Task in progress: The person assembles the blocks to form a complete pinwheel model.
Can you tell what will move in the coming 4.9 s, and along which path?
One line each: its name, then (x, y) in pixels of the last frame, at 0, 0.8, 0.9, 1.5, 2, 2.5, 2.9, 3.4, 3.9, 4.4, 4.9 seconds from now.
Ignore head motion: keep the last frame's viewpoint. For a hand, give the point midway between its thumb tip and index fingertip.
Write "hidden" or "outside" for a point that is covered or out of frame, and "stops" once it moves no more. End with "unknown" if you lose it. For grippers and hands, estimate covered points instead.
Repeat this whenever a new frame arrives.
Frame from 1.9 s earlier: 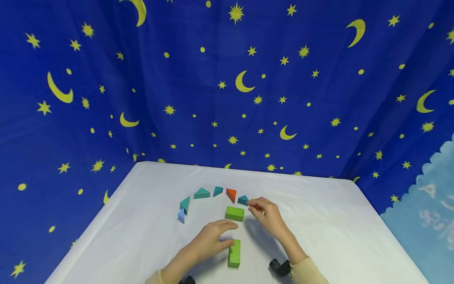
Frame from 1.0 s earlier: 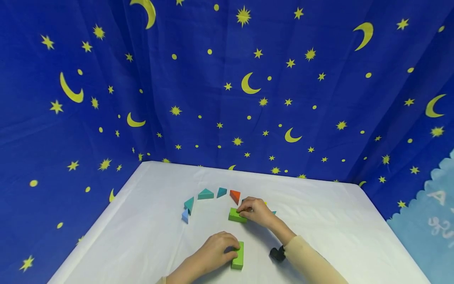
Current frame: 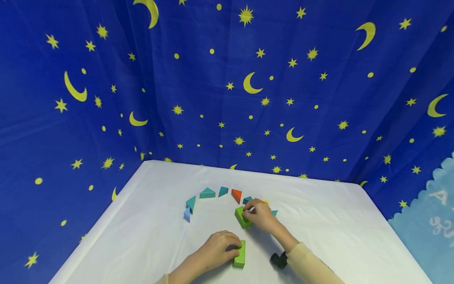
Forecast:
green rectangular block: (243, 218) (243, 219) (243, 219) (242, 221) (241, 226) (241, 228) (241, 229) stops
left hand: (239, 250) (240, 250) (240, 250) (239, 250) (239, 251) (239, 251) (239, 251) (239, 252) (240, 254) (238, 239) (239, 241)
right hand: (242, 212) (240, 210) (240, 211) (240, 214) (240, 220) (239, 223) (239, 225) (239, 226) (240, 228) (245, 225) (241, 238)

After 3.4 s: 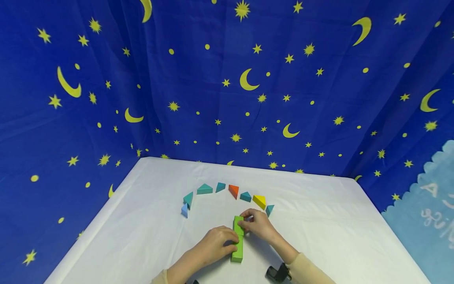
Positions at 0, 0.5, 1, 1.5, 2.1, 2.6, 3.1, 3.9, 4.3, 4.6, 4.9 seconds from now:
left hand: (237, 246) (238, 249) (236, 234) (237, 236) stops
right hand: (237, 221) (237, 223) (242, 220) (238, 233) (236, 235) (250, 199) (248, 187) (244, 194) stops

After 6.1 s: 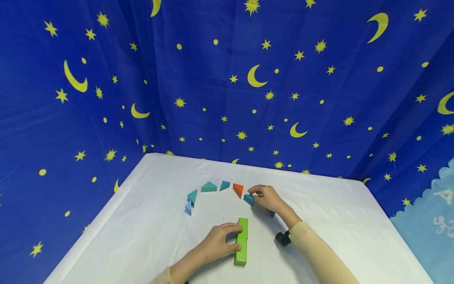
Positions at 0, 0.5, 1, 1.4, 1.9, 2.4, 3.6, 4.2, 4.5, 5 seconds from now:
small teal triangular block: (249, 200) (249, 201) (246, 202) (244, 202) (244, 203) (245, 203) (251, 203) (246, 208) stops
right hand: (250, 195) (247, 198) (245, 200) (243, 199) (239, 203) (243, 202) (248, 201) (246, 204) stops

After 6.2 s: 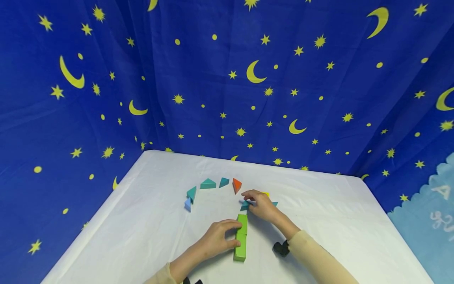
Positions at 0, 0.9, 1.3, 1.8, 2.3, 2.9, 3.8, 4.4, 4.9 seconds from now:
right hand: (244, 201) (244, 201) (240, 203) (238, 206) (242, 199) (268, 193) (256, 196) (253, 198) (258, 194)

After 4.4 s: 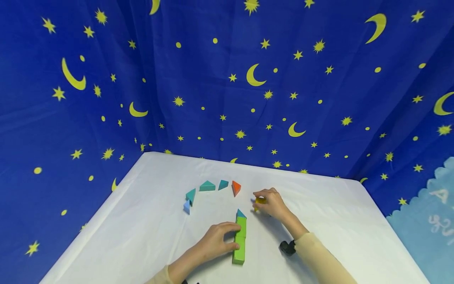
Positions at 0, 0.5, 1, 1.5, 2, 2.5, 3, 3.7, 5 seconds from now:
yellow triangular block: (259, 203) (258, 205) (253, 203) (252, 203) (249, 206) (245, 209) (245, 210) stops
right hand: (252, 200) (257, 197) (252, 199) (251, 201) (248, 204) (242, 208) (243, 206) (242, 208) (274, 203)

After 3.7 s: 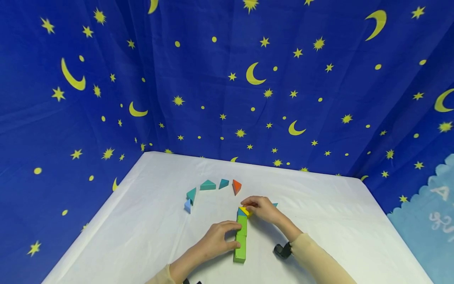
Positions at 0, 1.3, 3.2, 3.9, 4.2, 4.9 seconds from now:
right hand: (242, 206) (275, 202) (269, 205) (271, 206) (272, 206) (274, 211)

